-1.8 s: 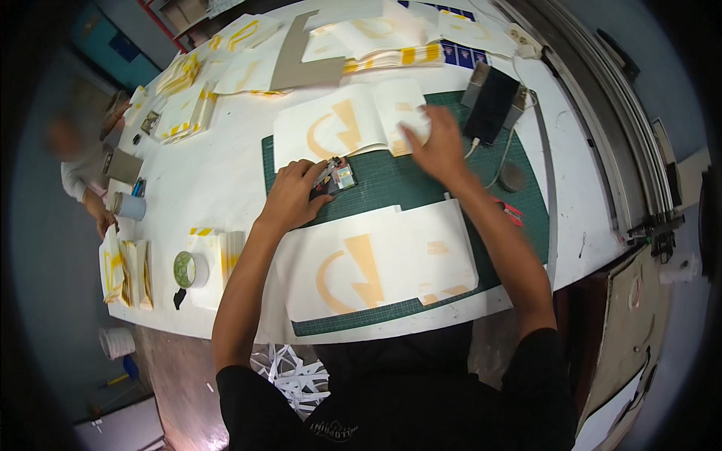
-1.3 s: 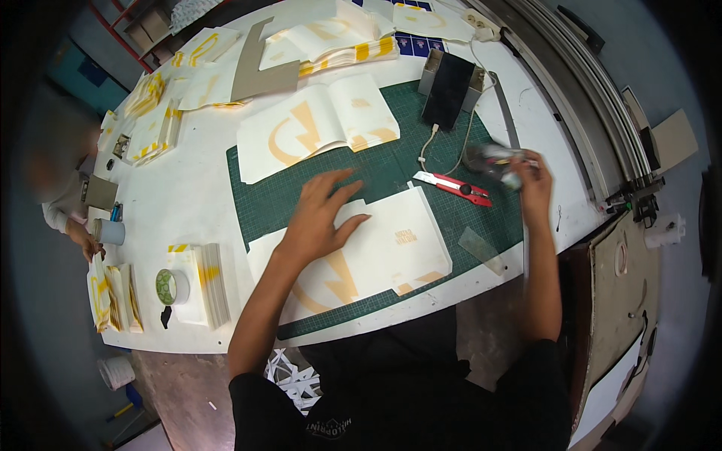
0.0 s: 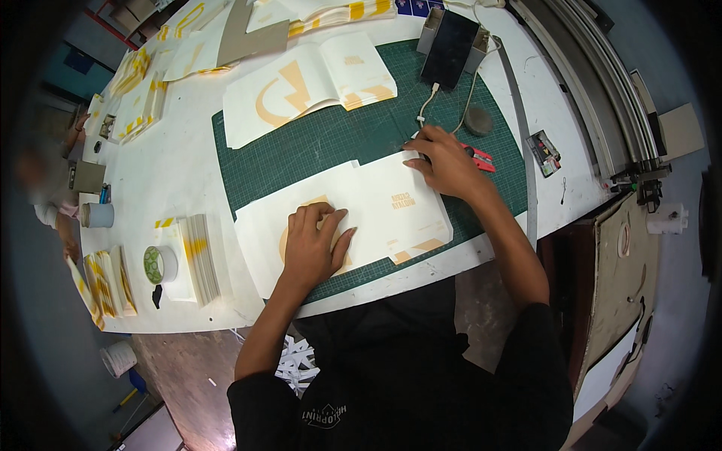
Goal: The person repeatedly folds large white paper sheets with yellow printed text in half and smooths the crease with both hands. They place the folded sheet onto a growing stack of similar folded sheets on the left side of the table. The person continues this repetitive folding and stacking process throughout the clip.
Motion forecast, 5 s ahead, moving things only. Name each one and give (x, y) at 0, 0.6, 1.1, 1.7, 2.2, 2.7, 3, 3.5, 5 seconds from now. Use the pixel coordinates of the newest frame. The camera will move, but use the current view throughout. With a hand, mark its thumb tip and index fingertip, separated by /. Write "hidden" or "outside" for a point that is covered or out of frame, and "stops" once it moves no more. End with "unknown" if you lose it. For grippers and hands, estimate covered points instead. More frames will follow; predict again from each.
white sheet with yellow print: (354, 219) (354, 217) (349, 221) (338, 225) (335, 225) (334, 224) (333, 224) (332, 225) (339, 224)
left hand: (349, 233)/(343, 213) (349, 232)/(341, 211) (314, 228)/(304, 189) (326, 230)/(327, 222) (324, 229)/(314, 225) (332, 227)/(311, 221) (331, 229)/(313, 230) (333, 228)/(314, 230) (340, 273)/(324, 226)
right hand: (411, 164)/(409, 148) (422, 196)/(433, 183) (386, 244)/(383, 198) (380, 240)/(371, 225) (381, 254)/(376, 235) (383, 254)/(377, 234) (384, 255)/(376, 234) (385, 256)/(376, 235) (393, 253)/(382, 230)

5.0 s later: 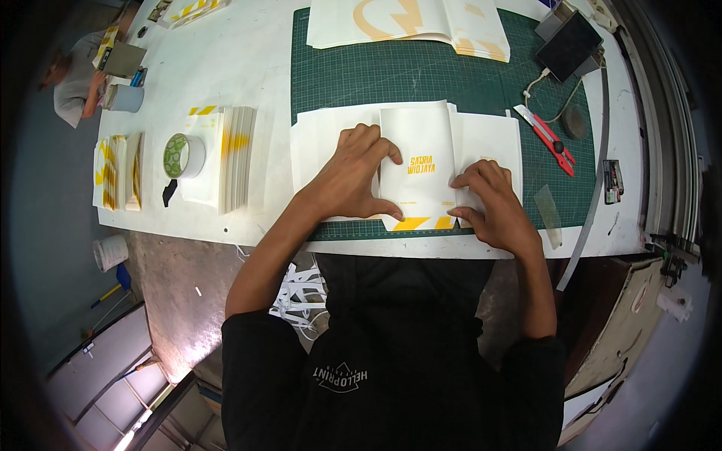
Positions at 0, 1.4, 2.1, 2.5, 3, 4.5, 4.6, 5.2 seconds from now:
clear plastic creasing strip: (548, 214) (548, 214) (552, 211) (480, 185) (472, 185) (451, 136) (449, 128) (455, 123)
right hand: (456, 214)/(455, 186) (451, 105)/(467, 91) (543, 213)/(559, 213) (447, 210)/(479, 176) (451, 213)/(476, 174) (449, 151)/(451, 130) (448, 142)/(450, 121) (451, 128)/(454, 113)

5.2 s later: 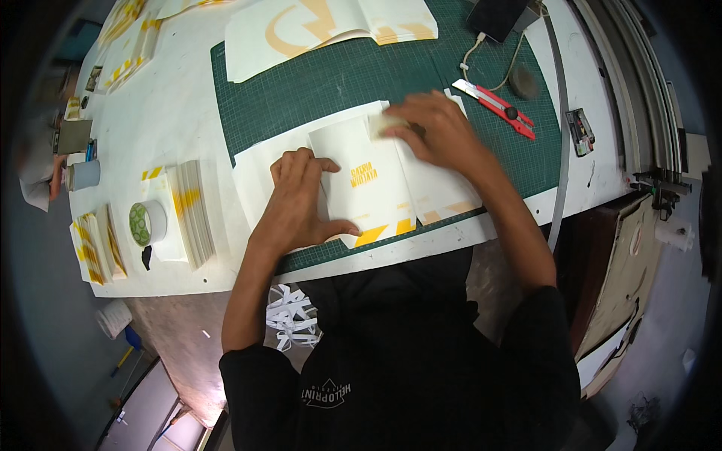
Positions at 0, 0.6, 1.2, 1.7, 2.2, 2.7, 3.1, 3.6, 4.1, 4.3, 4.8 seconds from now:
white sheet with yellow print: (346, 177) (348, 177) (348, 176) (358, 176) (367, 170) (368, 175) (367, 177) (369, 184) (350, 31) outside (337, 5)
clear plastic creasing strip: (385, 125) (407, 211) (524, 189) stops
left hand: (353, 236)/(332, 168) (352, 234)/(333, 165) (350, 234)/(327, 151) (312, 222)/(310, 127) (371, 237)/(354, 164) (318, 225)/(284, 200) (310, 236)/(259, 220) (307, 240)/(243, 232) (253, 109)/(264, 48) (257, 47)/(276, 2) (301, 61)/(285, 27)
right hand: (390, 125)/(389, 110) (424, 208)/(414, 206) (460, 205)/(472, 179) (417, 212)/(423, 201) (447, 200)/(444, 179) (463, 230)/(455, 185) (465, 240)/(450, 185) (460, 251)/(450, 192) (449, 61)/(443, 37) (403, 4)/(400, 6) (402, 35)/(407, 46)

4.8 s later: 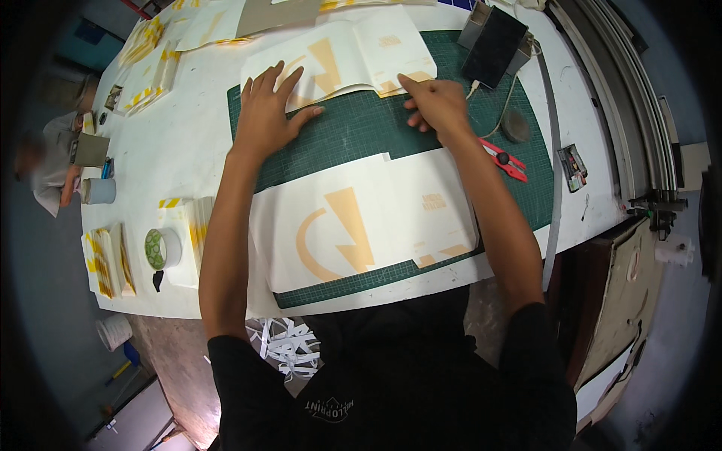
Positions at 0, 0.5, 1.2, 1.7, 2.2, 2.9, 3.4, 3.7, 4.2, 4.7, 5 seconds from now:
white sheet with yellow print: (370, 220) (370, 220) (373, 217) (372, 216) (374, 215) (357, 214) (360, 220) (354, 218) (350, 220) stops
left hand: (311, 109)/(296, 75) (348, 225)/(336, 218) (348, 230)/(338, 216) (348, 229)/(339, 216) (350, 230)/(340, 216) (322, 219)/(317, 191) (345, 247)/(346, 241) (344, 255)/(348, 248) (337, 260)/(344, 253) stops
right hand: (402, 85)/(408, 95) (448, 165)/(440, 138) (444, 172)/(439, 146) (443, 169)/(441, 144) (464, 199)/(471, 194) (397, 243)/(398, 235) (407, 242)/(405, 230) (406, 252)/(402, 232) (402, 251)/(400, 236) (402, 256)/(399, 236) (405, 256)/(400, 236)

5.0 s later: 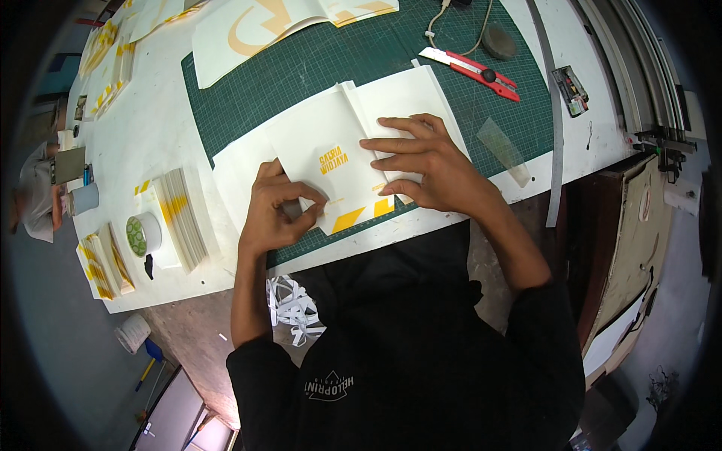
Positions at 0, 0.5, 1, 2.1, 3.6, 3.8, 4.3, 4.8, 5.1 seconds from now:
clear plastic creasing strip: (503, 151) (503, 151) (503, 151) (503, 151) hidden (495, 140) (364, 171) (304, 71) (358, 189)
left hand: (314, 212)/(319, 200) (312, 210)/(320, 199) (318, 209)/(323, 197) (335, 221)/(327, 196) (332, 219)/(318, 160) stops
right hand: (388, 195)/(379, 172) (391, 193)/(380, 171) (400, 193)/(386, 177) (399, 193)/(399, 174) (434, 100)/(447, 91) (490, 149)/(514, 137) (400, 179)/(395, 159) (352, 87)/(345, 75) (409, 187)/(398, 184)

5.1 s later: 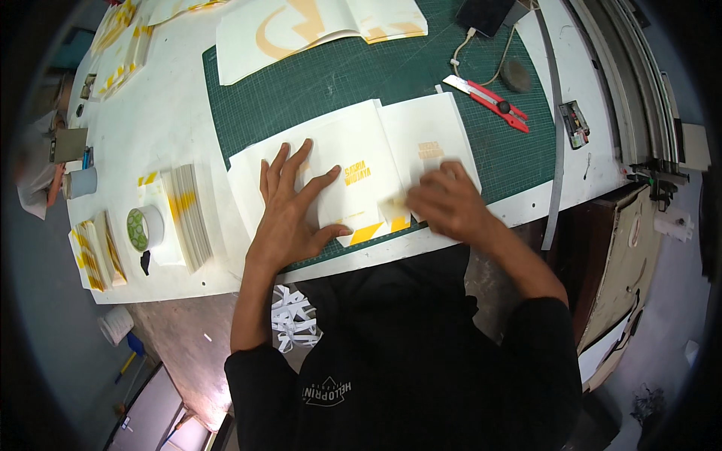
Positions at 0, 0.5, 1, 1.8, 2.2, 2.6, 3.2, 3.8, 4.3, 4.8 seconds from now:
white sheet with yellow print: (338, 177) (337, 177) (336, 178) (362, 171) (363, 168) (366, 156) (383, 89) (343, 11) (320, 9) (324, 10)
clear plastic creasing strip: (396, 207) (506, 190) (506, 190) (506, 190) (506, 190) (506, 190) hidden hidden hidden hidden
left hand: (345, 234)/(337, 173) (338, 218)/(322, 159) (336, 214)/(312, 150) (342, 219)/(299, 141) (345, 213)/(305, 144) (312, 170)/(274, 117) (252, 146)/(240, 113) (219, 11)/(200, 6) (283, 40)/(265, 11) (338, 178)/(331, 168)
right hand: (419, 205)/(411, 202) (465, 197)/(472, 170) (398, 230)/(392, 208) (425, 196)/(419, 187) (419, 193)/(414, 188) (429, 192)/(427, 183) (482, 119)/(473, 104) (428, 24)/(423, 24) (374, 19)/(376, 28) (441, 117)/(437, 94)

